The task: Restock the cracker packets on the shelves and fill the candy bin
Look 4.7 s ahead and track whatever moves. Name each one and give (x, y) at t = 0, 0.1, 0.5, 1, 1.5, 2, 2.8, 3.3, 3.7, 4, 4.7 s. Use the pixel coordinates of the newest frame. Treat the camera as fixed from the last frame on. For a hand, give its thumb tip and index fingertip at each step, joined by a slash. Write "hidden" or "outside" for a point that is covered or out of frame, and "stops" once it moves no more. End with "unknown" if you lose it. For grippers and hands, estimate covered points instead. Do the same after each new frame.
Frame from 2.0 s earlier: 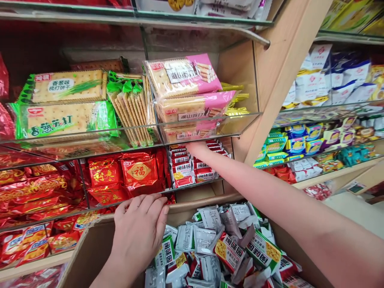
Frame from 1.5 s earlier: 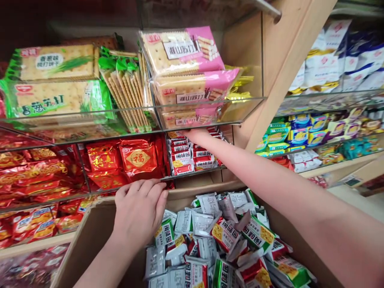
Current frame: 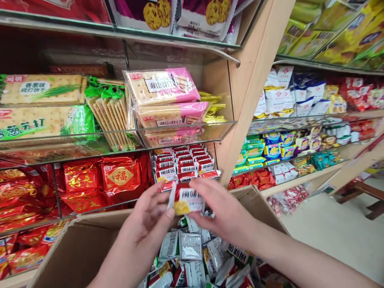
red and white cracker packet: (188, 200) (203, 170) (187, 149) hidden hidden hidden hidden hidden hidden hidden hidden
red and white cracker packet: (160, 278) (160, 278) (160, 278) (160, 278) (160, 278) (160, 278) outside (165, 271) (167, 216) (171, 241) (188, 150)
left hand: (170, 209)/(167, 183) (161, 206)/(163, 190) (162, 216)/(165, 204) (161, 215)/(165, 204) (160, 214)/(163, 205) (161, 215)/(163, 203) (161, 222)/(166, 207) (140, 219)/(146, 201) (160, 219)/(158, 194) (169, 240)/(168, 213) (156, 207)/(159, 199)
right hand: (194, 210)/(191, 182) (200, 181)/(203, 162) (187, 152)/(188, 144) (178, 139)/(180, 132) (178, 136)/(181, 130) (184, 143)/(186, 140) outside (178, 280)/(171, 264) (192, 223)/(186, 199) (180, 244)/(173, 204) (190, 153)/(191, 148)

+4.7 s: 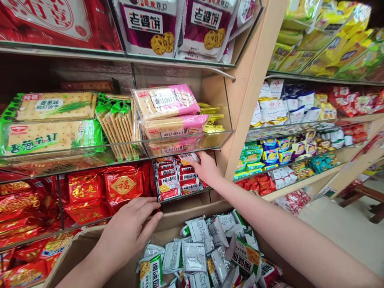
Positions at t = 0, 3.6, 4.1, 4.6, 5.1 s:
red and white cracker packet: outside outside outside (230, 260) (214, 230)
left hand: (160, 216)/(163, 208) (192, 167)/(185, 160) (191, 167)/(192, 162) outside/(208, 230) (215, 243)/(206, 222)

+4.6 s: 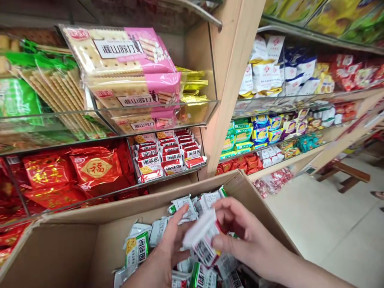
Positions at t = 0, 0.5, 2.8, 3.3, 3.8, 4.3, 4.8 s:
red and white cracker packet: (204, 238) (189, 212) hidden hidden hidden hidden hidden
red and white cracker packet: (248, 240) (248, 240) (248, 240) hidden hidden hidden (211, 238)
left hand: (200, 285)/(185, 211) (188, 224)/(183, 203) (175, 149)/(169, 141) (170, 150)/(169, 148) (157, 192)/(169, 186) (162, 253)/(182, 249) (205, 261)/(202, 211)
right hand: (214, 246)/(212, 222) (199, 221)/(206, 208) (196, 151)/(193, 154) (243, 246)/(246, 246) unknown

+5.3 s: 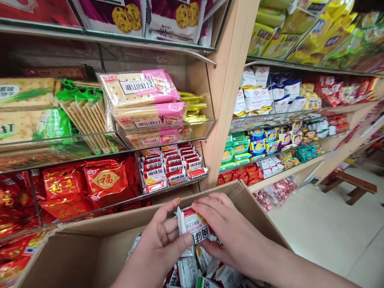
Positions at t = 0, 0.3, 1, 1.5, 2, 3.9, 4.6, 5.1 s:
red and white cracker packet: (195, 226) (187, 234) (185, 211) hidden hidden hidden hidden hidden
red and white cracker packet: hidden hidden hidden hidden hidden (226, 246) (199, 237) (198, 244)
left hand: (195, 235)/(181, 202) (188, 226)/(178, 198) (190, 207)/(185, 189) (176, 161)/(172, 151) (175, 162)/(171, 153) outside/(195, 287) (197, 261)/(193, 229) (198, 253)/(193, 235)
right hand: (203, 241)/(189, 210) (193, 269)/(183, 209) (203, 222)/(191, 212) (187, 152)/(186, 153) unknown

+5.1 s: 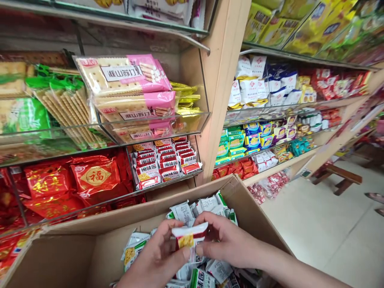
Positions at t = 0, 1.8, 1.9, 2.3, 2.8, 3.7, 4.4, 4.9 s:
red and white cracker packet: hidden hidden hidden hidden hidden (164, 256) (170, 163) hidden
left hand: (190, 248)/(186, 229) (166, 155)/(164, 154) (165, 158)/(164, 156) (168, 202)/(178, 191) (156, 280)/(166, 270) (166, 249)/(170, 240) (135, 213)/(132, 197) (143, 231)/(153, 223)

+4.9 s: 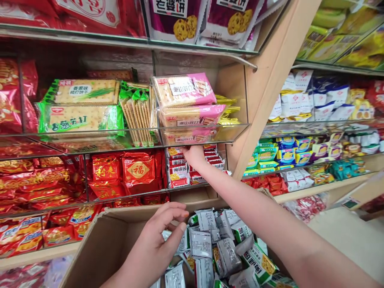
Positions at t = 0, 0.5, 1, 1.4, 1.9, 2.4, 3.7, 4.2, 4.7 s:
red and white cracker packet: hidden hidden hidden hidden (205, 286) hidden (204, 150) (200, 147) hidden
left hand: (182, 223)/(190, 218) (190, 236)/(199, 235) (191, 247)/(199, 245) (176, 257)/(182, 250) outside (198, 262)/(194, 249) (191, 164)/(190, 150) (195, 162)/(189, 148) (195, 161)/(190, 148)
right hand: (181, 147)/(182, 144) (180, 148)/(181, 147) (183, 151)/(186, 150) (187, 159)/(189, 156) (201, 273)/(203, 274) unknown

